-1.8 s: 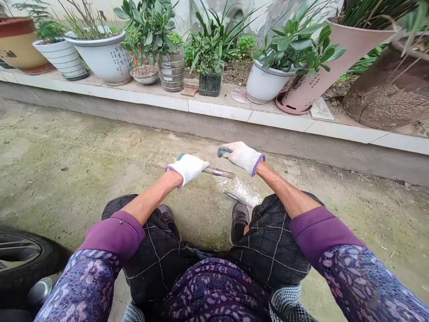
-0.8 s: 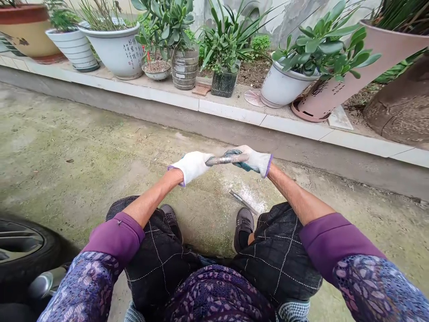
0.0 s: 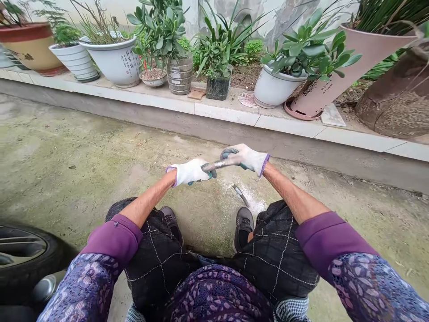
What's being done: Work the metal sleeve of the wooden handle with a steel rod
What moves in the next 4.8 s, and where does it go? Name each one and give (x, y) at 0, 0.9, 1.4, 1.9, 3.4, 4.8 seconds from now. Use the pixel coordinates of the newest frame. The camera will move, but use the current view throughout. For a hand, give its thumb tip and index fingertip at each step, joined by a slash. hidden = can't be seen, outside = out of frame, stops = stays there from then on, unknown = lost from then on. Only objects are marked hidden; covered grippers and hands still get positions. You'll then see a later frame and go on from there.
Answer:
wooden handle with metal sleeve: (216, 165) (213, 157) (212, 172) (203, 158) (209, 153) (207, 153)
thin steel rod: (241, 196) (228, 197) (222, 200) (209, 192) (210, 189) (208, 188)
left hand: (208, 176)/(212, 175) (205, 163)/(206, 163) (201, 176)/(203, 177) (195, 162)/(196, 162) (203, 164)/(205, 163) (203, 164)/(204, 165)
right hand: (224, 159)/(221, 162) (223, 161)/(218, 163) (227, 157)/(222, 160) (216, 169)/(211, 174) (220, 165)/(215, 169) (215, 165)/(211, 169)

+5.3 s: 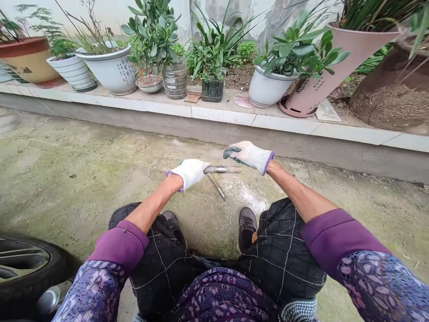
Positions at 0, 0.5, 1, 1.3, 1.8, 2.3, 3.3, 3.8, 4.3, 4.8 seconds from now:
wooden handle with metal sleeve: (214, 169) (202, 164) (203, 157) (213, 169) (207, 167) (209, 155) (209, 170) (204, 160) (208, 156) (214, 169)
thin steel rod: (216, 185) (215, 184) (219, 186) (220, 183) (222, 184) (224, 188) (228, 190) (226, 190) (228, 191) (233, 197)
left hand: (205, 172)/(207, 172) (190, 167)/(194, 166) (197, 164)/(199, 164) (202, 173)/(204, 173) (194, 170)/(197, 169) (204, 162)/(204, 163) (196, 170)/(202, 169) (199, 165)/(200, 166) (201, 163)/(202, 164) (203, 172)/(205, 172)
right hand: (230, 157)/(226, 160) (217, 169)/(213, 173) (217, 171)/(213, 176) (220, 158)/(218, 162) (216, 168)/(214, 172) (218, 171)/(213, 176) (220, 158)/(216, 162) (213, 173)/(210, 178) (215, 164)/(213, 169) (221, 161)/(218, 164)

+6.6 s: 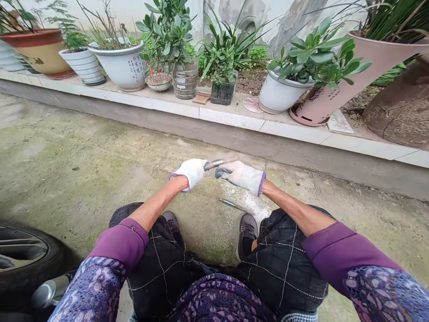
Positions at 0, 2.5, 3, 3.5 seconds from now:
wooden handle with metal sleeve: (210, 165) (218, 162) (232, 171) (224, 162)
thin steel rod: (235, 206) (257, 206) (258, 203) (248, 204)
left hand: (204, 169)/(204, 171) (213, 162)/(212, 163) (226, 174)/(225, 175) (218, 167)/(219, 166)
right hand: (220, 174)/(216, 178) (234, 173)/(231, 176) (247, 167)/(241, 170) (238, 171)/(233, 172)

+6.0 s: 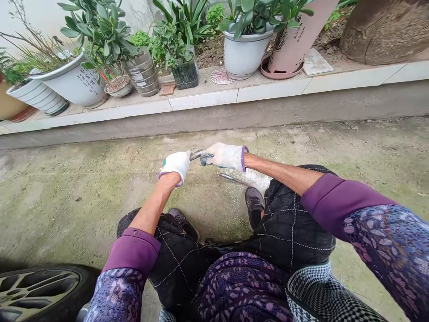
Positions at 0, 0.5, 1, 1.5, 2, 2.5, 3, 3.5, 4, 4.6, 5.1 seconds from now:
wooden handle with metal sleeve: (193, 157) (207, 159) (206, 160) (205, 160) (194, 143) (196, 147) (202, 153) (186, 136) (192, 118) (197, 130) (197, 136)
thin steel rod: (233, 179) (230, 185) (232, 178) (231, 190) (229, 188) stops
left hand: (191, 160)/(191, 161) (198, 165)/(200, 162) unknown
right hand: (206, 163)/(205, 166) (211, 148)/(207, 153) (204, 160)/(203, 162) (210, 150)/(208, 153) (207, 151)/(204, 154) (211, 150)/(207, 154) (211, 142)/(207, 145) (204, 134)/(202, 125) (204, 134)/(202, 123) (214, 138)/(210, 127) (205, 143)/(206, 145)

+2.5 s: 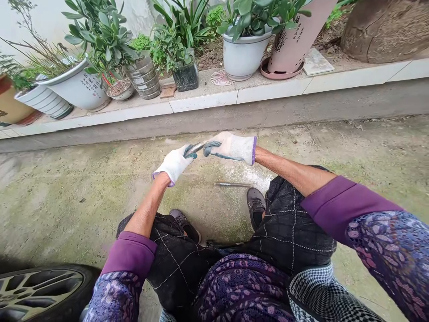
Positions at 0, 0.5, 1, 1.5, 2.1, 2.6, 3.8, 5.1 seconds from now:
wooden handle with metal sleeve: (195, 148) (201, 155) (185, 137) (190, 120) (196, 132) (195, 138) (217, 142) (201, 143)
left hand: (196, 157)/(196, 150) (201, 164)/(203, 151) (190, 133)/(186, 125) (193, 128)/(189, 127) (198, 128)/(198, 132) (197, 136)/(189, 144) (205, 161)/(209, 162) (201, 155)/(204, 156)
right hand: (210, 151)/(206, 155) (210, 144)/(206, 146) (203, 135)/(200, 127) (203, 136)/(200, 124) (212, 139)/(208, 129) (204, 144)/(204, 146) (219, 147)/(223, 144) (208, 145)/(208, 148)

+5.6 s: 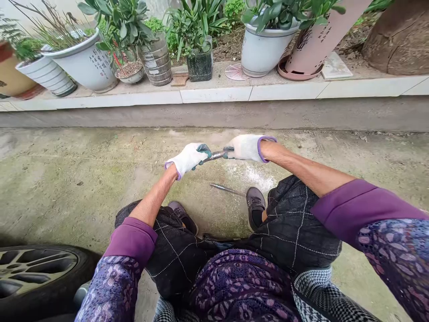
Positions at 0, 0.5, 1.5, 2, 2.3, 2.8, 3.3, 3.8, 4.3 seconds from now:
wooden handle with metal sleeve: (219, 155) (224, 143) (220, 135) (218, 131) (226, 165) (222, 129) (203, 115) (196, 137) (196, 136)
thin steel rod: (227, 190) (231, 187) (230, 190) (229, 191) (225, 190) (227, 192) (226, 182) (212, 182) (216, 183)
left hand: (208, 158)/(209, 159) (209, 149)/(210, 150) (211, 159)/(214, 160) (213, 141)/(214, 141) (212, 162)/(215, 159) (214, 139)/(213, 138) (198, 116)/(199, 115) (204, 130)/(200, 129) (210, 136)/(211, 130)
right hand: (224, 158)/(228, 157) (230, 146)/(233, 145) unknown

